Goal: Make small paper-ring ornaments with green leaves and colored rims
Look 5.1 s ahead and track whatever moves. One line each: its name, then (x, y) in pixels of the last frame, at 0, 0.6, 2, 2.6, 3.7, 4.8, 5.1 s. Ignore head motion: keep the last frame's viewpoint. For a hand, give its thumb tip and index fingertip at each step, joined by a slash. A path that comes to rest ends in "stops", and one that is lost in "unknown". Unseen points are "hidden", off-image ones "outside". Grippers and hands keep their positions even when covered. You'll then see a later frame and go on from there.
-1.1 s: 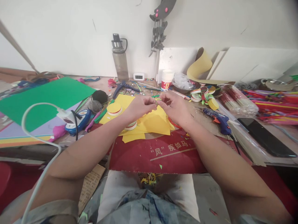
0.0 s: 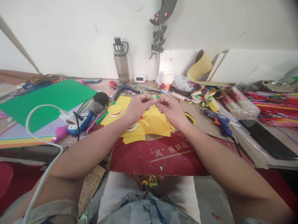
light green paper leaf strip: (157, 100) (159, 103) (140, 86) (140, 89) (143, 91) stops
scissors with red and yellow handles: (181, 121) (181, 121) (177, 115) (184, 111) (166, 106) (162, 111) (162, 111)
left hand: (159, 101)/(152, 104) (164, 107)/(157, 108) (145, 87)/(139, 92) (143, 89)/(138, 92) (146, 91)/(142, 93) (148, 93)/(144, 95) (149, 93)/(144, 95)
right hand: (154, 104)/(157, 106) (158, 100)/(160, 103) (176, 120)/(178, 113) (178, 107)/(179, 102) (157, 109)/(161, 111) (151, 115)/(158, 115) (152, 115)/(159, 117)

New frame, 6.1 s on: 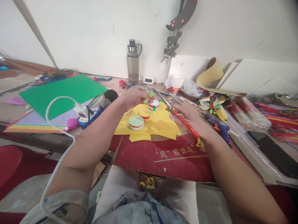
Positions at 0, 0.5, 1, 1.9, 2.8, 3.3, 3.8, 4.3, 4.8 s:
light green paper leaf strip: (148, 98) (145, 102) (145, 102) (144, 103) (144, 104) (144, 105) (144, 105) (145, 104) (156, 93)
scissors with red and yellow handles: (176, 113) (172, 116) (172, 116) (173, 117) (173, 117) (173, 118) (173, 118) (175, 115) (181, 123)
left hand: (153, 98)/(145, 97) (151, 102)/(145, 99) (148, 104)/(146, 101) (147, 105)/(146, 103) (146, 106)/(143, 103) (146, 107)/(144, 105) (147, 108)/(144, 104) (149, 106)/(144, 104) (158, 97)/(151, 98)
right hand: (167, 116)/(166, 112) (167, 120)/(164, 121) (166, 122)/(163, 119) (166, 122)/(164, 120) (168, 123)/(165, 118) (167, 123)/(165, 120) (167, 123)/(166, 121) (168, 118)/(169, 121) (177, 122)/(181, 121)

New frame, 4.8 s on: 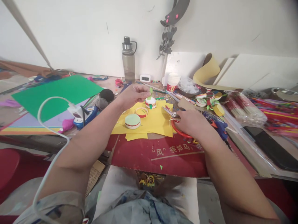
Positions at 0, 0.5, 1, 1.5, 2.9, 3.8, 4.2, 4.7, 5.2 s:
light green paper leaf strip: (151, 91) (157, 94) (163, 97) (169, 100) (167, 101) (163, 106) (164, 106) hidden hidden
left hand: (153, 95)/(147, 97) (155, 102)/(158, 103) (158, 109)/(164, 110) (167, 115)/(165, 117) (166, 108)/(162, 104) (165, 106)/(157, 109) (166, 106)/(159, 110) (147, 97)/(141, 105) (148, 100)/(146, 104)
right hand: (174, 120)/(178, 119) (171, 112)/(174, 119) (160, 112)/(168, 116) (167, 105)/(171, 109) (164, 105)/(171, 109) (164, 107)/(169, 107) (161, 110)/(166, 113) (165, 110)/(170, 112) (164, 111)/(169, 113)

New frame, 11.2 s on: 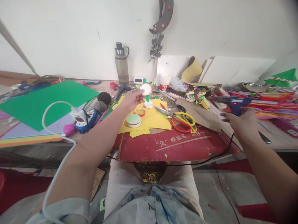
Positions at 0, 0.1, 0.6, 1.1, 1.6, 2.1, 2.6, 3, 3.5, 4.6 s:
red-rimmed paper ornament with green leaves: (146, 90) (145, 90) (142, 87) (144, 89) (143, 95) (142, 96) (141, 96) (141, 96) (142, 95) (142, 83)
blue hot glue gun: (236, 104) (243, 99) (183, 91) (181, 95) (182, 96) (179, 100) (179, 100) (179, 100) (179, 100) (198, 98)
left hand: (146, 90)/(143, 92) (146, 90)/(142, 92) (143, 89)/(143, 91) (146, 92)/(144, 92) (149, 96)/(145, 92) (147, 92)/(143, 91) (146, 92)/(142, 89) (146, 92)/(142, 90) (147, 92)/(142, 90) (143, 85)/(140, 84)
right hand: (224, 115)/(237, 107) (224, 113)/(239, 104) (175, 96)/(177, 97) (175, 99)/(174, 101) (175, 100)/(174, 104) (174, 107)/(172, 118) (173, 107)/(173, 119) (173, 107)/(173, 118) (173, 108)/(173, 119) (190, 102)/(190, 102)

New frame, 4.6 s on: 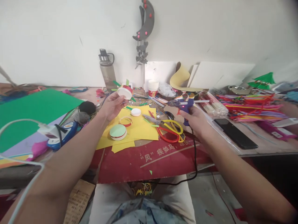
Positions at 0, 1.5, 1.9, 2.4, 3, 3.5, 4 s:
red-rimmed paper ornament with green leaves: (125, 93) (127, 93) (126, 92) (128, 92) (124, 100) (131, 111) (134, 113)
blue hot glue gun: (184, 106) (189, 117) stops
left hand: (126, 95)/(124, 94) (129, 96)/(126, 97) (128, 95)/(125, 96) (129, 95)/(125, 97) (130, 102)/(127, 97) (131, 109)/(131, 105) (134, 111)/(133, 109)
right hand: (177, 111)/(177, 110) (152, 121)/(151, 120) (155, 115)/(156, 109) (155, 125)/(155, 125) (150, 115)/(148, 118) (150, 111)/(147, 113) (146, 113)/(143, 115)

